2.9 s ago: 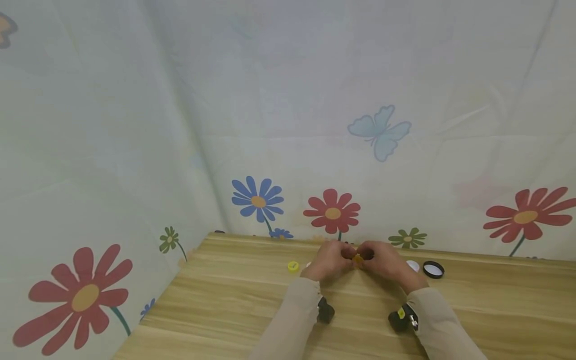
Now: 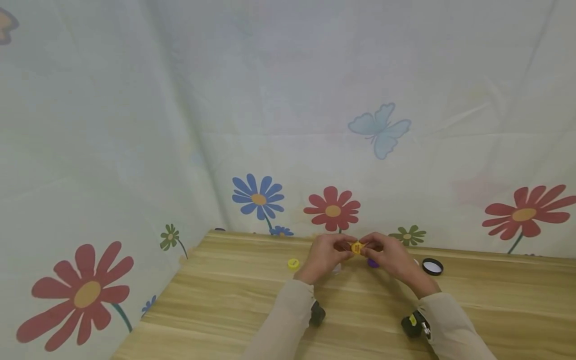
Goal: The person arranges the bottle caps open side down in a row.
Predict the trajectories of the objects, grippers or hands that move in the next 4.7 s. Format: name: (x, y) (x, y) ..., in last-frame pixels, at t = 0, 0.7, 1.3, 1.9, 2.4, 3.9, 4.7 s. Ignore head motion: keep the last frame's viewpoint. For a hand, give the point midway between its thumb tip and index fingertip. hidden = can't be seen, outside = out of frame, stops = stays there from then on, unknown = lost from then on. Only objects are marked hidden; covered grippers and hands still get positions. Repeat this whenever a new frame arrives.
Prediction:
orange-yellow bottle cap: (356, 247) (357, 249) (357, 252) (355, 259) (354, 262) (356, 268) (356, 268)
left hand: (348, 246) (349, 248) (348, 251) (346, 256) (346, 259) (359, 252) (366, 253)
right hand: (354, 246) (352, 249) (352, 252) (351, 259) (349, 262) (365, 250) (372, 254)

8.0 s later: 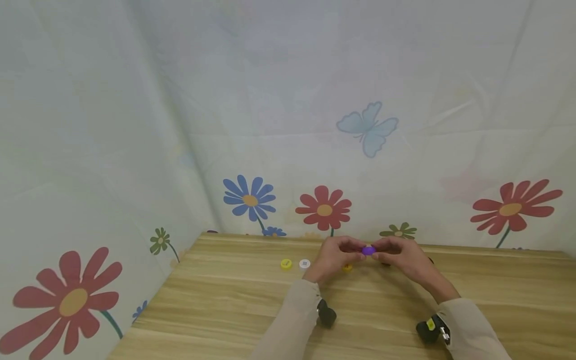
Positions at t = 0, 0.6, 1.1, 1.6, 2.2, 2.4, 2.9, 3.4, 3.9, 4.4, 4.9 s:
purple bottle cap: (368, 250) (370, 249) (369, 248) (369, 248) (369, 249) (369, 249) (367, 251) (366, 255) (366, 259) stops
left hand: (359, 249) (360, 248) (359, 248) (360, 248) (360, 249) (361, 250) (359, 250) (358, 254) (358, 258) stops
right hand: (364, 248) (365, 248) (366, 247) (366, 246) (364, 248) (364, 248) (362, 250) (360, 255) (360, 259) stops

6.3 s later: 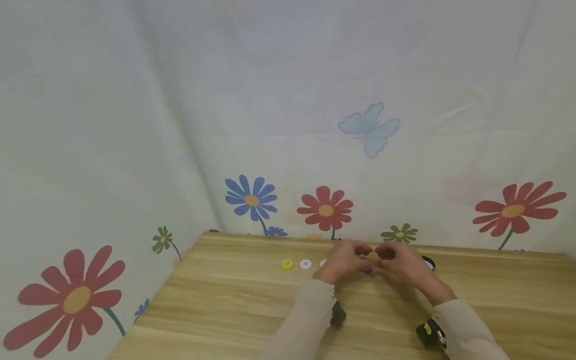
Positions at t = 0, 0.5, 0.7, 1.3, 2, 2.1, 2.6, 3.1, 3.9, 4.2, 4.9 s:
left hand: (365, 256) (369, 252) (373, 252) (381, 252) (377, 253) (377, 254) (378, 256) (378, 255) (377, 246) stops
right hand: (367, 255) (380, 250) (386, 250) (388, 250) (385, 252) (385, 253) (382, 257) (380, 255) (379, 248) stops

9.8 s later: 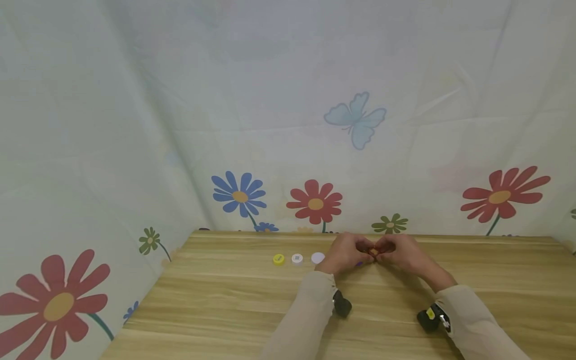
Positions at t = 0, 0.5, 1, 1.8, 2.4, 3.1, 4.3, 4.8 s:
left hand: (366, 250) (366, 252) (365, 253) (372, 248) (382, 244) (385, 247) (385, 239) (383, 241)
right hand: (369, 252) (369, 253) (369, 253) (377, 244) (387, 242) (388, 248) (387, 238) (387, 239)

